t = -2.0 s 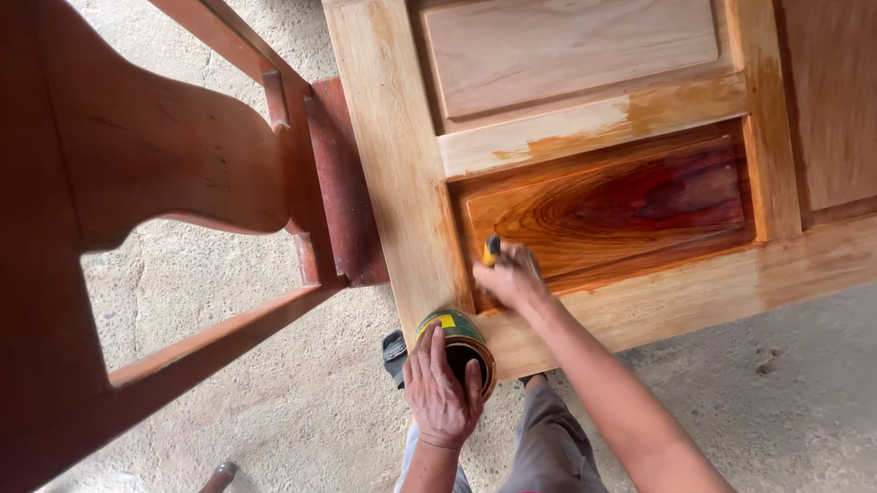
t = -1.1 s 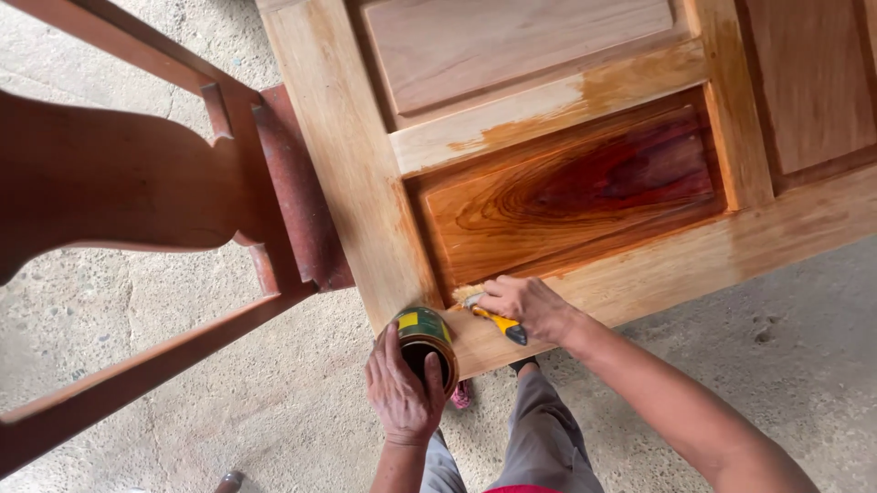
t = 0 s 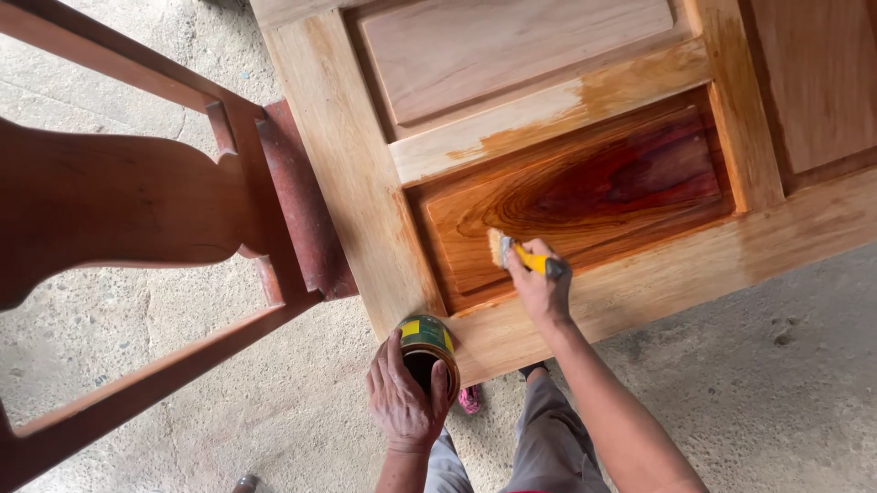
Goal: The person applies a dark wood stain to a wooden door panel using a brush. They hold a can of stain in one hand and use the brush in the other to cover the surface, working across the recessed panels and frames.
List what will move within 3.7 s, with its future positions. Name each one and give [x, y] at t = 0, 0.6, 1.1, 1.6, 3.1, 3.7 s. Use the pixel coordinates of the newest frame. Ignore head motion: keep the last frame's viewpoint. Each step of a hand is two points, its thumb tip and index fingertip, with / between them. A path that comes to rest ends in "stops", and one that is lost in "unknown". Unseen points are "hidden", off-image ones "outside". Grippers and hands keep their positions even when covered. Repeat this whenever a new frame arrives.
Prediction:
yellow-handled paintbrush: [525, 256] [459, 227] [427, 246] [511, 214] [521, 158] [565, 160]
left hand: [442, 359]/[392, 328] [442, 357]/[390, 325] [425, 359]/[387, 329] [438, 365]/[384, 334] [455, 374]/[392, 335] [455, 374]/[393, 335]
right hand: [503, 252]/[509, 259] [455, 222]/[464, 225] [420, 243]/[431, 241] [481, 210]/[490, 219] [514, 156]/[519, 169] [548, 145]/[550, 152]

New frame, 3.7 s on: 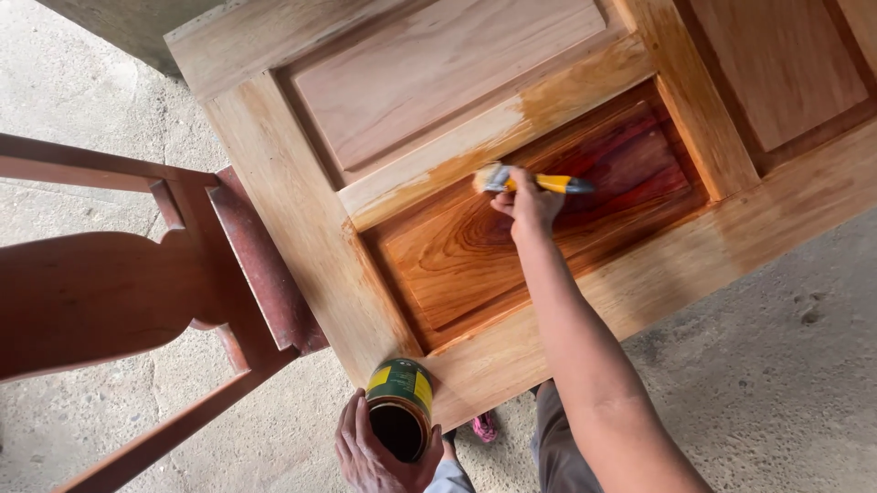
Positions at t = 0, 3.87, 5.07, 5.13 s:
green and yellow stain can: [399, 408] [419, 398] [411, 437] [407, 442]
yellow-handled paintbrush: [532, 181] [554, 348] [509, 296] [520, 285]
left hand: [434, 425]/[359, 397] [443, 415]/[363, 383] [447, 455]/[368, 422] [446, 466]/[364, 431]
right hand: [511, 169]/[515, 174] [544, 336]/[550, 339] [500, 318]/[501, 309] [513, 301]/[517, 292]

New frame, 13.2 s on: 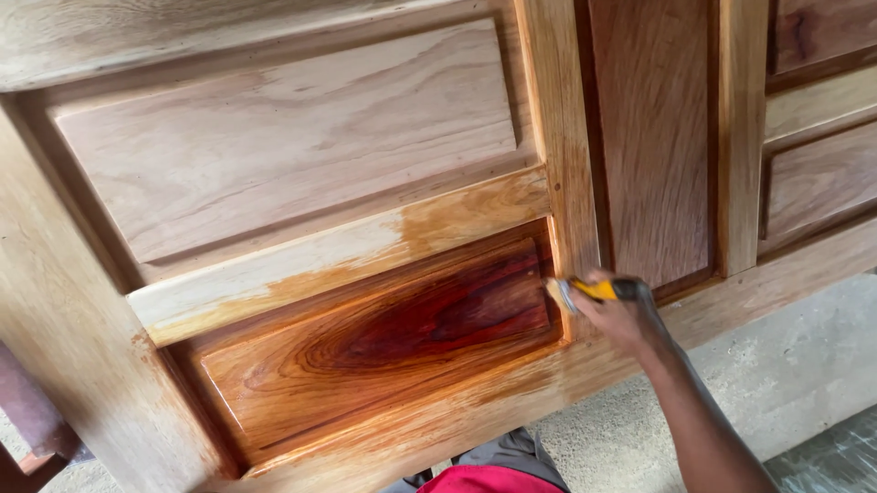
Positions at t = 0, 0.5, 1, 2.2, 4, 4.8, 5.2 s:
yellow-handled paintbrush: [592, 290] [415, 317] [217, 356] [561, 231] [513, 384] [622, 384] [611, 430]
right hand: [574, 295]/[582, 301] [422, 285]/[430, 291] [223, 362]/[242, 357] [548, 252]/[568, 247] [496, 393]/[500, 388] [614, 379]/[605, 370] [618, 415]/[618, 407]

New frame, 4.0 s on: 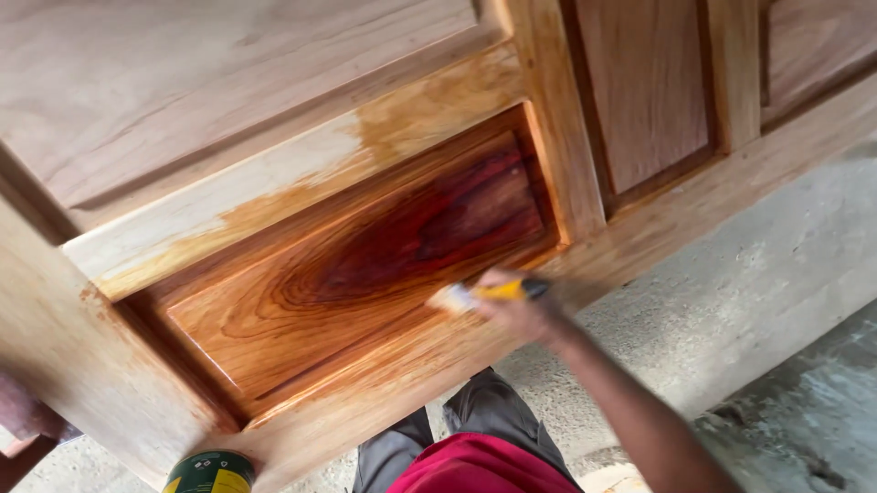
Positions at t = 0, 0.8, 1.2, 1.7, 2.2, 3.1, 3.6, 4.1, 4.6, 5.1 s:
green and yellow stain can: hidden [341, 482] [339, 468] [368, 467] [348, 475] [337, 474] [338, 476] [313, 443] [355, 456] [361, 476]
yellow-handled paintbrush: [491, 292] [612, 276] [604, 322] [664, 249] [559, 214] [513, 202] [628, 243] [570, 289] [599, 329] [619, 298]
right hand: [474, 304]/[477, 299] [602, 270]/[592, 266] [610, 305]/[607, 296] [649, 251]/[649, 248] [556, 227]/[580, 220] [536, 224]/[544, 219] [604, 237]/[613, 240] [561, 291]/[555, 289] [611, 309]/[607, 282] [606, 295]/[613, 294]

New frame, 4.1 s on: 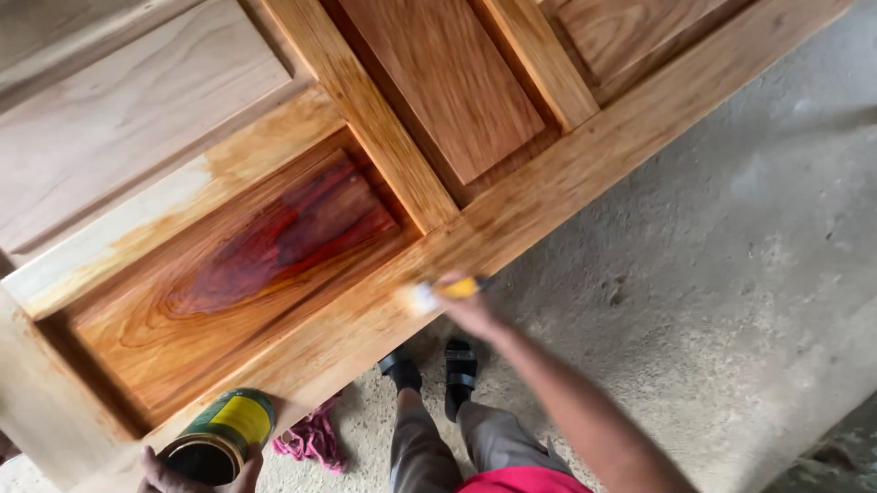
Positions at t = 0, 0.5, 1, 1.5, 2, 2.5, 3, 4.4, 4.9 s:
green and yellow stain can: [217, 441] [226, 434] [218, 444] [194, 479] [201, 481] [205, 480] [200, 485] [186, 483] [186, 478]
yellow-handled paintbrush: [444, 290] [447, 313] [480, 288] [379, 359] [249, 489] [239, 467] outside [317, 385] [417, 297]
left hand: [251, 446]/[140, 460] [264, 446]/[144, 444] [266, 448]/[139, 452] [270, 473]/outside [259, 482]/outside [255, 476]/[163, 482] [260, 489]/[151, 489] [258, 470]/outside [244, 446]/outside
right hand: [432, 293]/[432, 293] [450, 291]/[446, 270] [466, 287]/[475, 286] [365, 360]/[378, 354] outside/[228, 483] [235, 466]/[241, 451] outside [308, 378]/[310, 369] [405, 291]/[412, 297]

